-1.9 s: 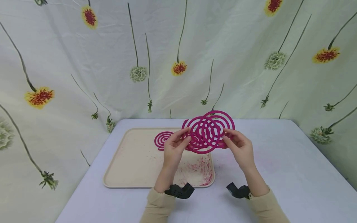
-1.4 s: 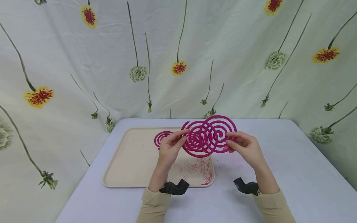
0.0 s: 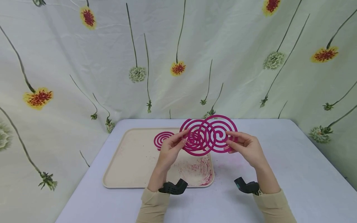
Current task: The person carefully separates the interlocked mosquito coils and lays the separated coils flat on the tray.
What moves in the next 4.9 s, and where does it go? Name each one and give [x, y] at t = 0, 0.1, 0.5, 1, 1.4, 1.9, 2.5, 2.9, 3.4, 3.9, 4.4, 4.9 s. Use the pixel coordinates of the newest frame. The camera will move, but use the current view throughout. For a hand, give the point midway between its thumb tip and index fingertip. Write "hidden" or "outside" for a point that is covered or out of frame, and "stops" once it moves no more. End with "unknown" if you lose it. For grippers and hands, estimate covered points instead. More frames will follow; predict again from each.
pink spiral mosquito coil: [197, 137] [197, 138] [195, 138] [199, 127] [194, 127] [193, 145] [195, 144] [194, 147] [194, 138] [194, 135] [193, 150] [194, 150]
pink spiral mosquito coil: [219, 134] [219, 135] [219, 136] [224, 121] [221, 122] [220, 149] [220, 146] [222, 149] [219, 141] [219, 139] [219, 153] [222, 153]
left hand: [180, 135] [180, 136] [177, 135] [184, 133] [184, 134] [180, 142] [182, 139] [182, 141] [178, 130] [176, 128] [182, 141] [185, 142]
right hand: [220, 138] [220, 139] [220, 139] [219, 132] [215, 133] [219, 140] [222, 138] [222, 139] [223, 133] [223, 132] [220, 145] [220, 144]

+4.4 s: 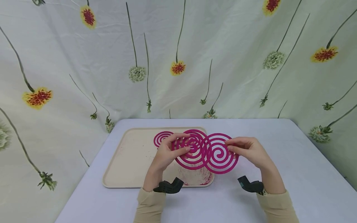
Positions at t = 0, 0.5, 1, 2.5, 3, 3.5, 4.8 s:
pink spiral mosquito coil: [193, 149] [194, 150] [195, 145] [188, 124] [191, 142] [193, 136] [195, 143]
pink spiral mosquito coil: [219, 153] [222, 152] [223, 147] [215, 131] [218, 150] [220, 144] [221, 151]
left hand: [182, 141] [185, 141] [183, 137] [175, 127] [178, 137] [178, 132] [177, 136]
right hand: [220, 145] [220, 144] [219, 140] [217, 135] [217, 145] [218, 139] [220, 146]

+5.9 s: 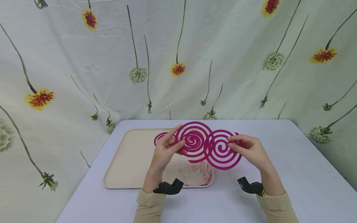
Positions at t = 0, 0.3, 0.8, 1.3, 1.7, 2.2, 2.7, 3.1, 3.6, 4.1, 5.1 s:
pink spiral mosquito coil: [194, 141] [193, 131] [191, 126] [194, 139] [193, 147] [192, 136] [191, 129] [192, 138] [192, 147] [189, 133] [198, 139]
pink spiral mosquito coil: [223, 149] [221, 137] [219, 134] [223, 145] [223, 152] [221, 142] [221, 136] [220, 144] [221, 147] [219, 131] [222, 142]
left hand: [175, 133] [174, 130] [174, 130] [178, 135] [183, 143] [179, 133] [179, 131] [179, 132] [180, 138] [174, 129] [181, 139]
right hand: [221, 142] [222, 135] [217, 139] [219, 143] [218, 147] [218, 139] [219, 136] [217, 141] [218, 140] [220, 132] [222, 140]

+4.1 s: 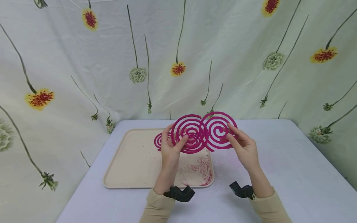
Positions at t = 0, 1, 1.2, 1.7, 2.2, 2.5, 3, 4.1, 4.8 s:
pink spiral mosquito coil: [189, 133] [198, 139] [198, 134] [195, 129] [193, 131] [191, 130] [185, 130] [167, 149] [163, 163]
pink spiral mosquito coil: [219, 131] [222, 142] [221, 134] [217, 129] [220, 133] [222, 128] [216, 134] [199, 155] [195, 162]
left hand: [174, 129] [181, 138] [182, 136] [181, 135] [178, 136] [175, 135] [168, 135] [151, 143] [150, 153]
right hand: [220, 132] [222, 139] [221, 134] [221, 134] [222, 131] [226, 130] [223, 132] [204, 148] [199, 154]

